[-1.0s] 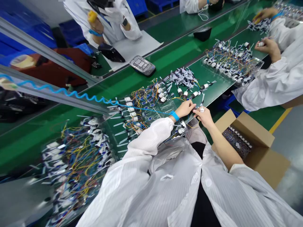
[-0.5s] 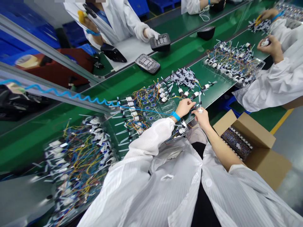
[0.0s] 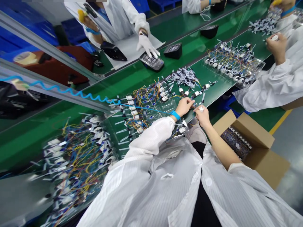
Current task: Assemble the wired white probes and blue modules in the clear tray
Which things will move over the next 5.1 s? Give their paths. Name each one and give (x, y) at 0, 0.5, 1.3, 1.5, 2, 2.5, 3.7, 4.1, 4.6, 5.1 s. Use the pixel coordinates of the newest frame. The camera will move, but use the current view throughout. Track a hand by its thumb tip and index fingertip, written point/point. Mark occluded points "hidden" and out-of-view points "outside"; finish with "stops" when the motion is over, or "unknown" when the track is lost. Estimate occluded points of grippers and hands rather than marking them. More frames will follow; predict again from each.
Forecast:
white probe with yellow wire and blue module: (201, 108) (215, 104) (225, 81) (219, 83) (209, 90) stops
white probe with yellow wire and blue module: (181, 91) (181, 91) (181, 91) (181, 91) (184, 91) (183, 91) (185, 101) (184, 101) (184, 95) (162, 91)
left hand: (195, 101)/(192, 105) (192, 97)/(189, 100) (192, 115)/(190, 114) (191, 116)/(189, 116) (187, 62)/(185, 67) (186, 61)/(185, 68) (191, 92)/(190, 90) (181, 96)/(186, 92) (174, 93)/(179, 87) (158, 53)/(148, 51)
right hand: (195, 109)/(198, 110) (207, 105)/(212, 106) (217, 78)/(222, 82) (211, 80)/(216, 84) (204, 92)/(208, 88) (183, 94)/(185, 91) (183, 95)/(184, 94) (185, 98)/(184, 96) (191, 89)/(193, 90) (231, 58)/(229, 63)

